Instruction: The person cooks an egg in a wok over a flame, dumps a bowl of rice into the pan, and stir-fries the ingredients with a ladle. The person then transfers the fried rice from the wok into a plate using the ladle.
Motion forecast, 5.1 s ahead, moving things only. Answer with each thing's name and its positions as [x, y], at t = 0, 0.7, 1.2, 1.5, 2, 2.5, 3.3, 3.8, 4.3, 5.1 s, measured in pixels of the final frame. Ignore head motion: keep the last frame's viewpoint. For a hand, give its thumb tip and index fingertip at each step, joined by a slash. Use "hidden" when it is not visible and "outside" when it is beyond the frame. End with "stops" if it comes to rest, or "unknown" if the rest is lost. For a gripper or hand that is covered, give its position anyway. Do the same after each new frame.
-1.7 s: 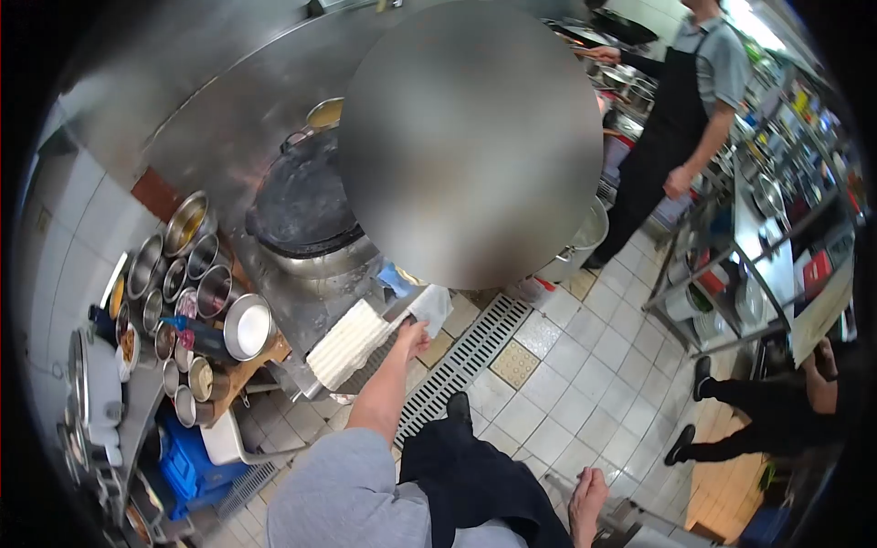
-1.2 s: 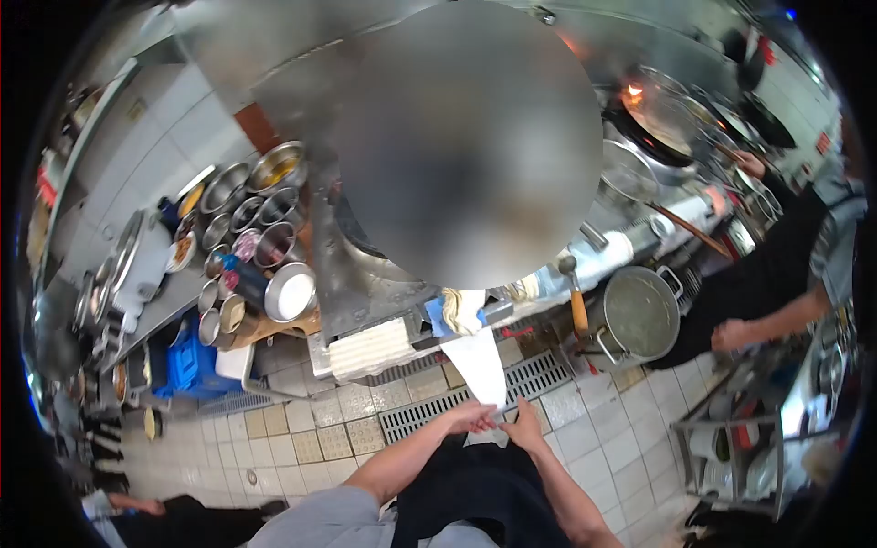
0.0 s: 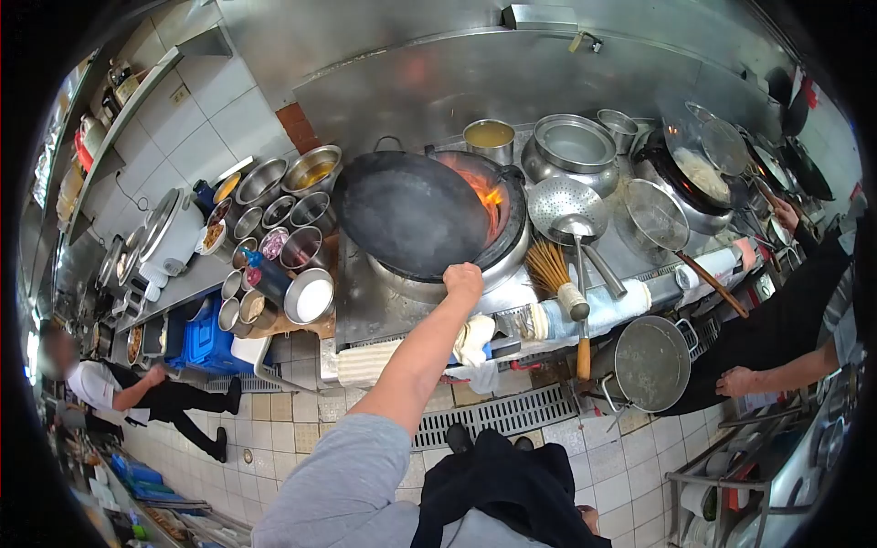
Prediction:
black wok: [408, 212] [408, 211] [413, 212] [420, 211] [430, 235] [438, 212] [429, 210] stops
long steel ladle with wooden handle: [581, 295] [581, 295] [581, 295] [581, 295] [581, 295] [582, 280] [393, 208] [301, 196] [311, 190] [438, 240]
left hand: [473, 276]/[467, 279] [471, 277]/[469, 279] [467, 279]/[465, 280] [465, 279]/[455, 287] [448, 268]/[430, 282] [465, 279]/[454, 289] [361, 343]/[358, 331] [301, 454]/[301, 456] [299, 445]/[300, 445] [290, 445]/[292, 447]
right hand: [571, 506]/[575, 506] [574, 496]/[575, 497] [566, 495]/[567, 497] [553, 497]/[555, 497] [593, 414]/[590, 420] [577, 347]/[574, 351] [390, 270]/[392, 265] [283, 215]/[285, 216] [291, 205]/[282, 208] [414, 272]/[405, 271]

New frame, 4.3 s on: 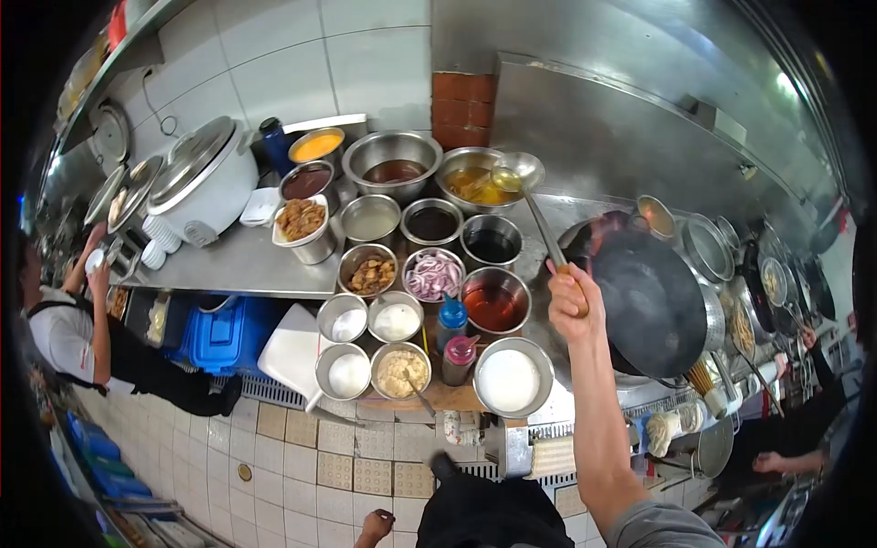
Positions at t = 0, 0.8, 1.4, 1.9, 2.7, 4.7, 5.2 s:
long steel ladle with wooden handle: [543, 230] [672, 346] [643, 356] [532, 230] [633, 352] [314, 158] [345, 144]
left hand: [395, 519]/[391, 517] [392, 525]/[390, 525] [366, 517]/[365, 517] [324, 512]/[323, 514] [324, 485]/[324, 488] [323, 509]/[329, 519] [327, 501]/[333, 508]
right hand: [573, 266]/[555, 263] [678, 385]/[677, 384] [652, 419]/[642, 409] [523, 287]/[527, 286] [633, 382]/[626, 383] [295, 159]/[290, 170] [338, 164]/[317, 164]

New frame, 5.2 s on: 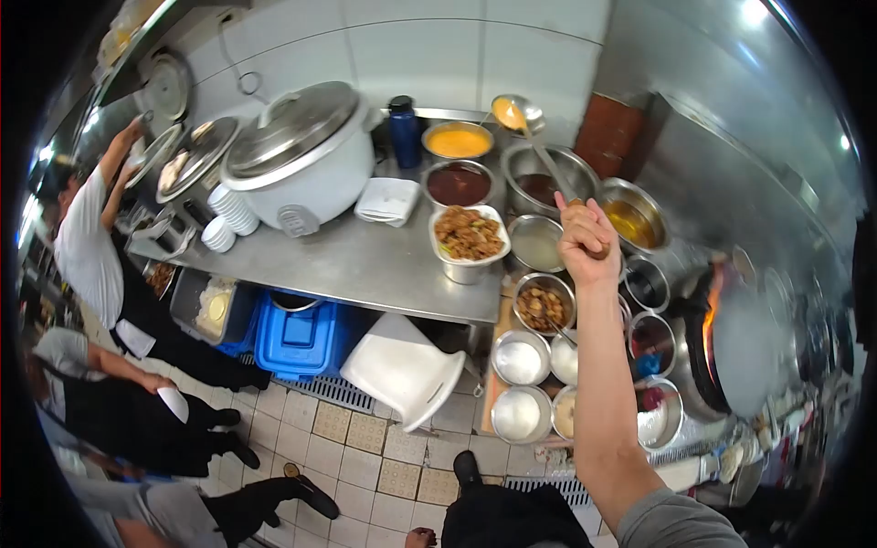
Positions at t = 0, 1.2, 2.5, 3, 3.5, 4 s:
long steel ladle with wooden handle: [547, 162] [777, 429] [776, 421] [778, 428] [778, 426] [779, 417]
left hand: [430, 527]/[435, 533] [673, 518]/[674, 506] [663, 543]/[652, 542] outside/[653, 546] outside outside
right hand: [595, 204]/[561, 192] [766, 459]/[765, 455] [774, 447]/[775, 429] [776, 453]/[773, 444] [775, 447]/[773, 443] [773, 439]/[772, 436]

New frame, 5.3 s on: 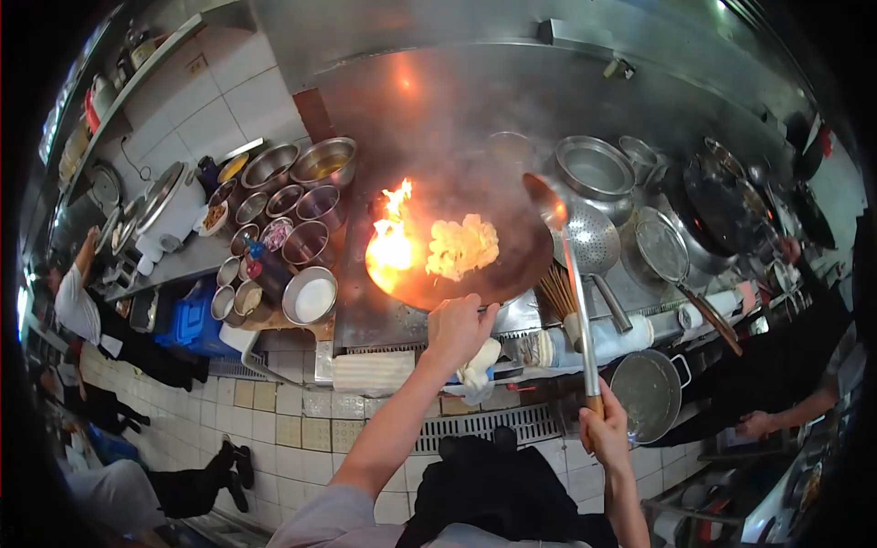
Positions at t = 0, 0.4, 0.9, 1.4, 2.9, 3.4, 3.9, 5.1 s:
long steel ladle with wooden handle: [575, 295] [609, 314] [612, 303] [553, 254] hidden hidden hidden [523, 284]
steel mixing bowl for rice: hidden hidden hidden hidden outside outside outside [446, 196]
right hand: [581, 411]/[591, 374] [604, 400]/[615, 369] [610, 387]/[618, 359] [582, 328]/[579, 299] unknown

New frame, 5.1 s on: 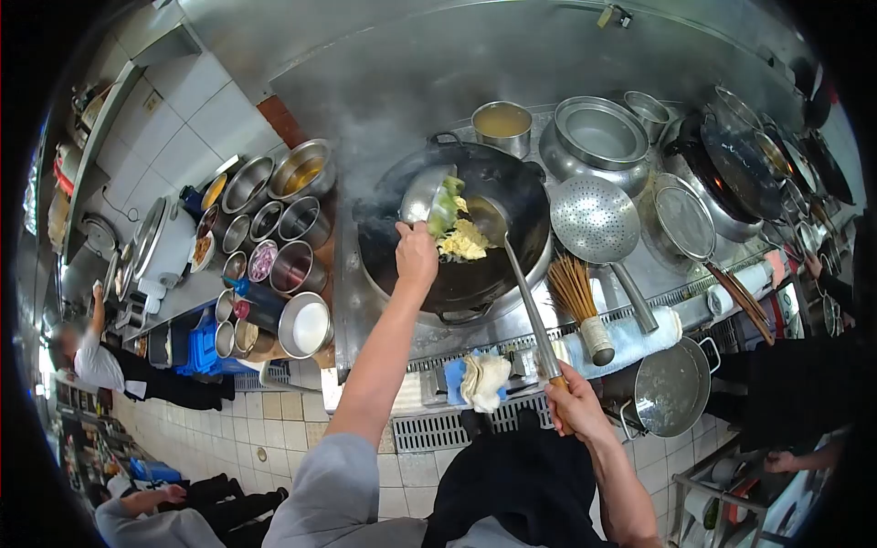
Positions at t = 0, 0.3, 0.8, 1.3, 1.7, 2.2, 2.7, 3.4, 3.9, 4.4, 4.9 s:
long steel ladle with wooden handle: [528, 301] [525, 286] [524, 264] [522, 261] [521, 271] [523, 271] [542, 285] [524, 277] [518, 289] [545, 276] [529, 297]
steel mixing bowl for rice: [428, 200] [434, 203] [430, 194] [443, 171] [451, 178] [462, 186] [454, 172] [452, 165] [461, 156] [360, 171] [307, 424]
left hand: [417, 230]/[414, 230] [415, 229]/[411, 227] [413, 213]/[409, 214] [419, 190]/[415, 191] [417, 187]/[413, 189] [424, 184]/[419, 184] [419, 178]/[414, 176] [414, 175]/[410, 172] [419, 167]/[415, 165] [330, 210]/[334, 213] [302, 471]/[303, 468]
right hand: [546, 387]/[547, 360] [537, 375]/[542, 346] [545, 364]/[550, 331] [552, 367]/[560, 327] [559, 371]/[566, 331] [555, 373]/[565, 331] [569, 393]/[578, 351] [548, 384]/[558, 345] [563, 390]/[568, 349] [579, 389]/[582, 349] [580, 365]/[575, 335]

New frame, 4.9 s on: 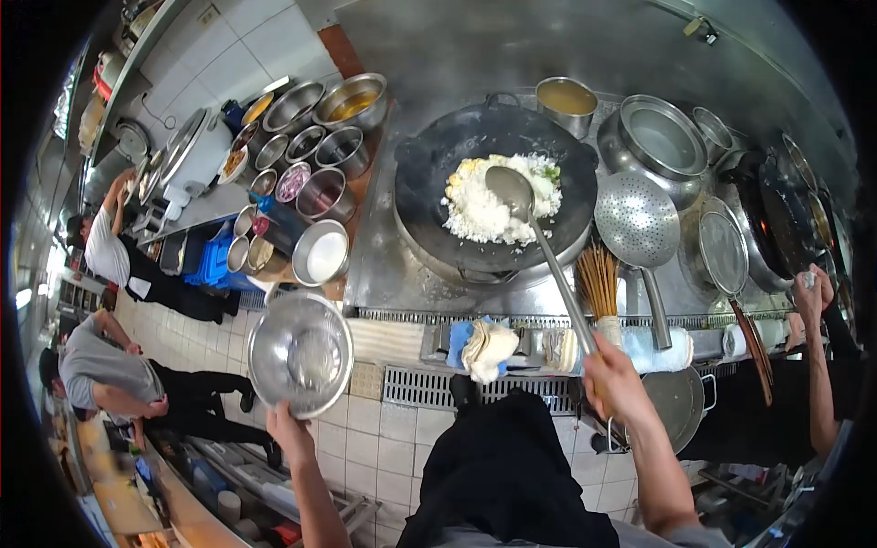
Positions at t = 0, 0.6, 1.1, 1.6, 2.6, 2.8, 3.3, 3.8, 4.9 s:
black wok: [495, 189] [495, 189] [495, 189] [495, 189] [495, 189] [495, 189] [496, 189] [492, 217] [493, 187]
long steel ladle with wooden handle: [558, 277] [547, 273] [549, 256] [551, 233] [540, 220] [555, 239] [539, 289] [535, 268] [533, 239]
steel mixing bowl for rice: [300, 353] [310, 505] outside hidden hidden hidden hidden hidden hidden
bunched cream cloth: [488, 349] [488, 349] [488, 349] [488, 349] [492, 346] [462, 344] [473, 281] [455, 345] [465, 281]
left hand: [283, 400]/[285, 397] [322, 542]/[322, 539] outside outside [492, 358]/[482, 332] [464, 330]/[477, 327] [473, 259]/[482, 266] [463, 338]/[466, 333] [471, 264]/[476, 271]
right hand: [591, 361]/[593, 329] [565, 326]/[575, 298] [584, 272]/[583, 260] [572, 331]/[578, 289] [556, 278]/[557, 246] [571, 305]/[569, 280] [550, 397]/[567, 354] [565, 375]/[581, 328] [562, 334]/[549, 318]

